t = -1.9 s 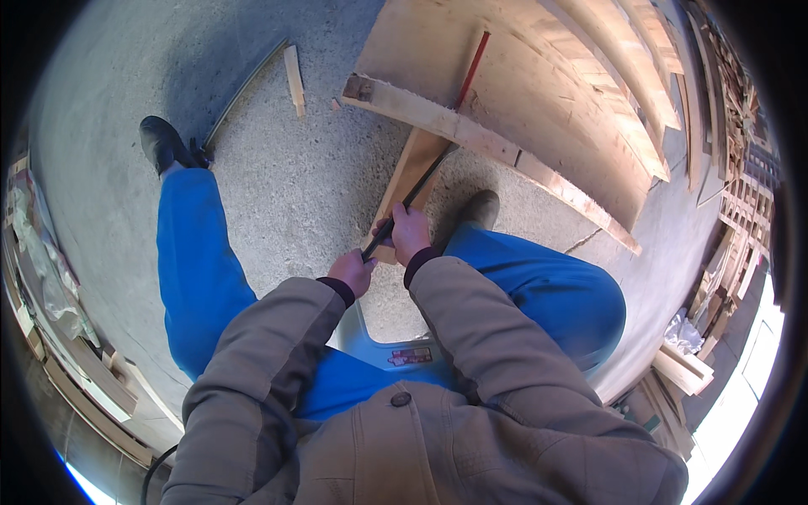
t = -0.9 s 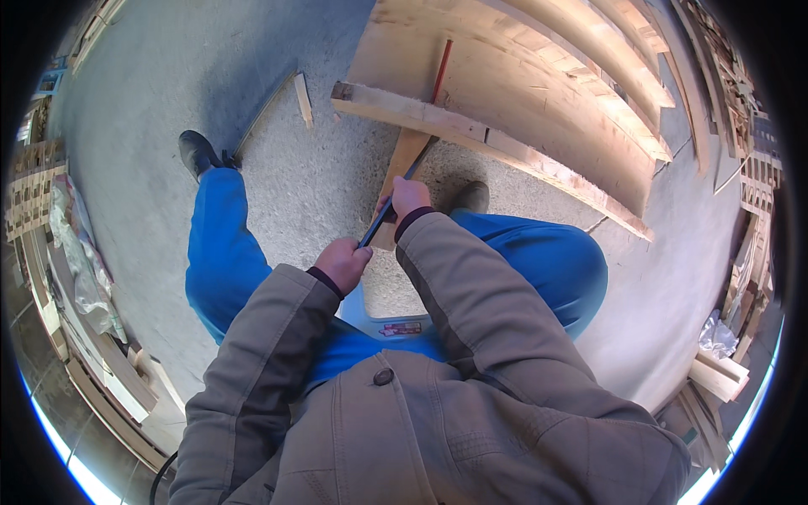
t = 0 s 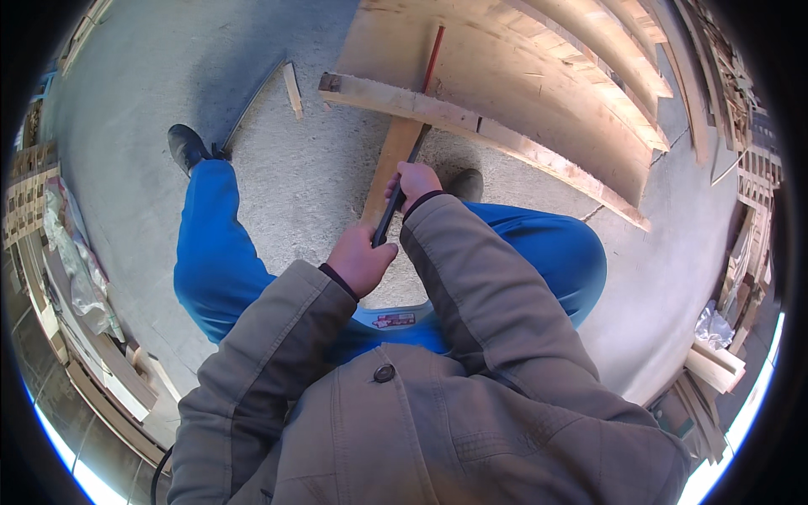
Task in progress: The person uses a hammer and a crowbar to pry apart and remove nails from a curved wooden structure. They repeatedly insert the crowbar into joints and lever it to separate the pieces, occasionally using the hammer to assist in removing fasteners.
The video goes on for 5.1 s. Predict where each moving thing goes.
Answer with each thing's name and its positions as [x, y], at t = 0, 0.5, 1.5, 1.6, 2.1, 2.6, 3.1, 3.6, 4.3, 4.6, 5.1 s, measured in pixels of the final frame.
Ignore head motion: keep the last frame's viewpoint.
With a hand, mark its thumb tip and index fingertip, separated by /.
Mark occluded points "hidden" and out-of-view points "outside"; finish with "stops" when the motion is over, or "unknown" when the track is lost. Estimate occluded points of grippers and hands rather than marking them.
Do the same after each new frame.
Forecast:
black crowbar: [396, 196] [368, 184] [378, 180] [379, 179] [358, 162] [391, 189] [419, 196] [419, 202] [417, 201] [418, 195] [415, 207]
left hand: [394, 248]/[374, 255] [332, 232]/[324, 231] [340, 218]/[335, 223] [339, 217]/[334, 222] [317, 190]/[308, 192] [365, 233]/[355, 241] [408, 257]/[390, 259] [396, 270]/[382, 264] [394, 255]/[383, 247] [393, 241]/[381, 235] [385, 236]/[361, 207]
right hand: [398, 164]/[394, 172] [373, 173]/[368, 179] [381, 173]/[381, 182] [384, 173]/[385, 182] [390, 169]/[394, 176] [399, 168]/[400, 178] [408, 189]/[412, 199] [399, 235]/[408, 242] [398, 229]/[408, 240] stops

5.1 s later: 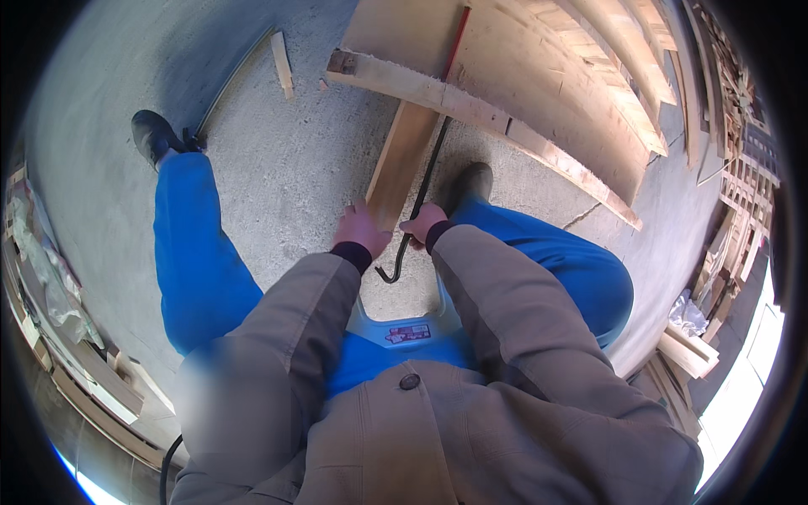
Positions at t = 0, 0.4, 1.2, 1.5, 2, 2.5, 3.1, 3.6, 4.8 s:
black crowbar: [419, 202] [422, 198] [425, 198] [427, 196] [423, 196] [421, 186] [432, 215] [433, 229] [462, 255]
thick wooden plank: [399, 162] [403, 156] [371, 153] [366, 158] stops
ribbed wooden pallet structure: [520, 72] [516, 66] [511, 70] [513, 66] [554, 67] [554, 67] [554, 67] [554, 67] [571, 62]
left hand: [387, 236]/[359, 202] [396, 228]/[364, 185] [349, 205]/[323, 165] [355, 173]/[331, 141] [354, 192]/[345, 174] [342, 222]/[335, 197] [363, 289]/[354, 262] [434, 297]/[416, 280] [476, 329]/[466, 304]
right hand: [402, 227]/[412, 232] [399, 233]/[410, 234] [413, 227]/[416, 232] [412, 225]/[417, 231] [413, 214]/[413, 214] [396, 207]/[402, 212] [401, 226]/[412, 244] [398, 221]/[397, 229] [430, 259]/[425, 271]

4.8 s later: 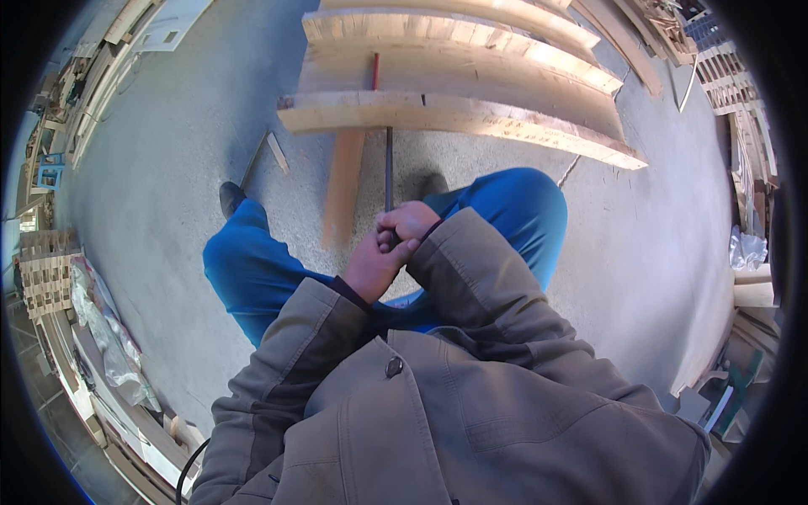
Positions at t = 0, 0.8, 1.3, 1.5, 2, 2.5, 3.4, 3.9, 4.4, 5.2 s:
black crowbar: [389, 196] [391, 207] [397, 210] [404, 208] [404, 210] [408, 214] [399, 196] [400, 191] [400, 186] [407, 190]
ribbed wooden pallet structure: [454, 61] [450, 84] [450, 84] [450, 84] [450, 84] [450, 84] [450, 84] [459, 76] [457, 78] [451, 77]
left hand: [414, 240]/[409, 233] [407, 246]/[402, 258] [367, 275]/[362, 269] [372, 274]/[367, 267] [382, 276]/[377, 271] [384, 273]/[378, 271] [396, 233]/[392, 241] [392, 230]/[391, 243] [394, 217]/[390, 234] [405, 220]/[402, 233]
right hand: [379, 214]/[378, 224] [381, 221]/[386, 227] [382, 217]/[382, 220] [394, 221]/[392, 226] [392, 223]/[394, 227] [398, 234]/[396, 235] [377, 205]/[376, 217] [383, 195]/[377, 200] [383, 191]/[377, 195] [396, 189]/[394, 194]

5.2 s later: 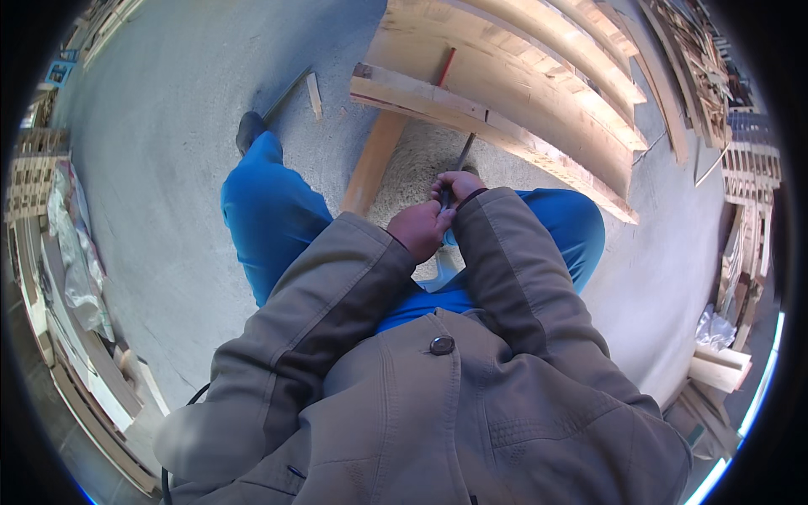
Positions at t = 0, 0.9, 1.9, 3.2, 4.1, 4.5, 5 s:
ribbed wooden pallet structure: [511, 82] [505, 56] [498, 56] [506, 69] [512, 75] [513, 85] [501, 93]
left hand: [452, 211]/[440, 222] [471, 218]/[466, 213] [458, 224]/[452, 219] [454, 217]/[448, 219] [447, 221]/[438, 219] [438, 222]/[419, 226] [424, 227]/[409, 229]
right hand: [438, 174]/[435, 178] [478, 173]/[472, 174] [459, 180]/[456, 187] [453, 179]/[448, 184] [438, 188]/[436, 191] [430, 196]/[433, 200] [459, 128]/[462, 130]

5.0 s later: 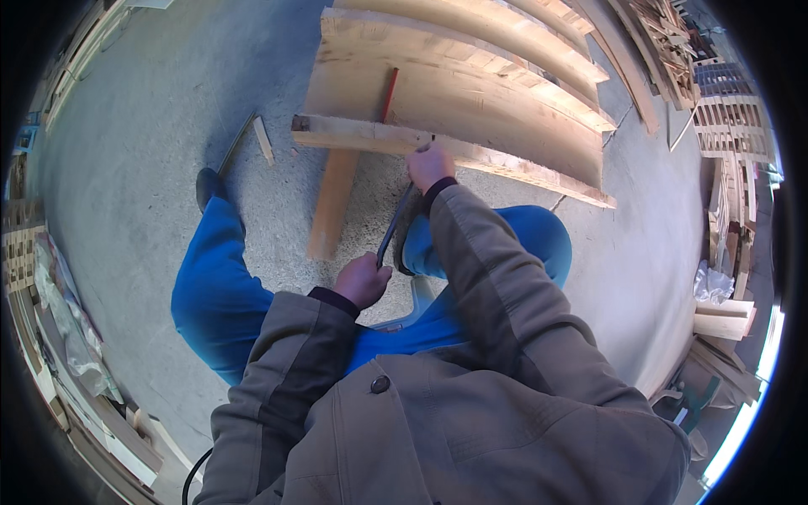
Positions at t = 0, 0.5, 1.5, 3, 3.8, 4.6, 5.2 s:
black crowbar: [396, 217] [402, 216] [401, 214] [406, 214] [397, 216] [395, 231] [452, 280]
small red pry bar: [388, 97] [388, 103] [495, 100] [435, 186] [420, 194] [426, 185] [433, 208]
left hand: [388, 269]/[374, 272] [397, 280]/[381, 283] [392, 274]/[377, 274] [397, 267]/[390, 256] [379, 277]/[367, 273] [368, 293]/[361, 287] [434, 318]/[415, 325]
right hand: [410, 156]/[414, 156] [400, 97]/[388, 89] [491, 116]/[495, 119] [423, 197]/[426, 198] [418, 200]/[420, 198] [388, 216]/[391, 210] [425, 256]/[425, 253]

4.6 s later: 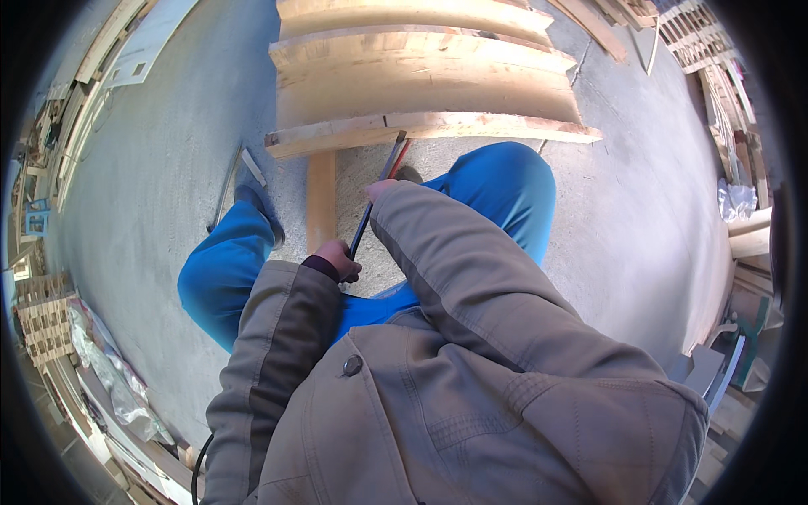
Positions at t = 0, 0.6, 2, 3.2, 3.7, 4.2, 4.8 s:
black crowbar: [370, 206] [412, 223] [401, 203] [404, 209] [412, 210] [411, 185] [408, 206]
left hand: [358, 268]/[351, 265] [409, 266]/[393, 277] [393, 272]/[381, 265] [397, 281]/[388, 281] [412, 278]/[402, 280] [417, 219]/[415, 225] [410, 270]/[401, 271]
right hand: [368, 200]/[372, 195] [402, 221]/[404, 220] [396, 202]/[396, 203] [400, 213]/[397, 215] [406, 213]/[405, 218] [406, 172]/[404, 175] [398, 202]/[396, 208]

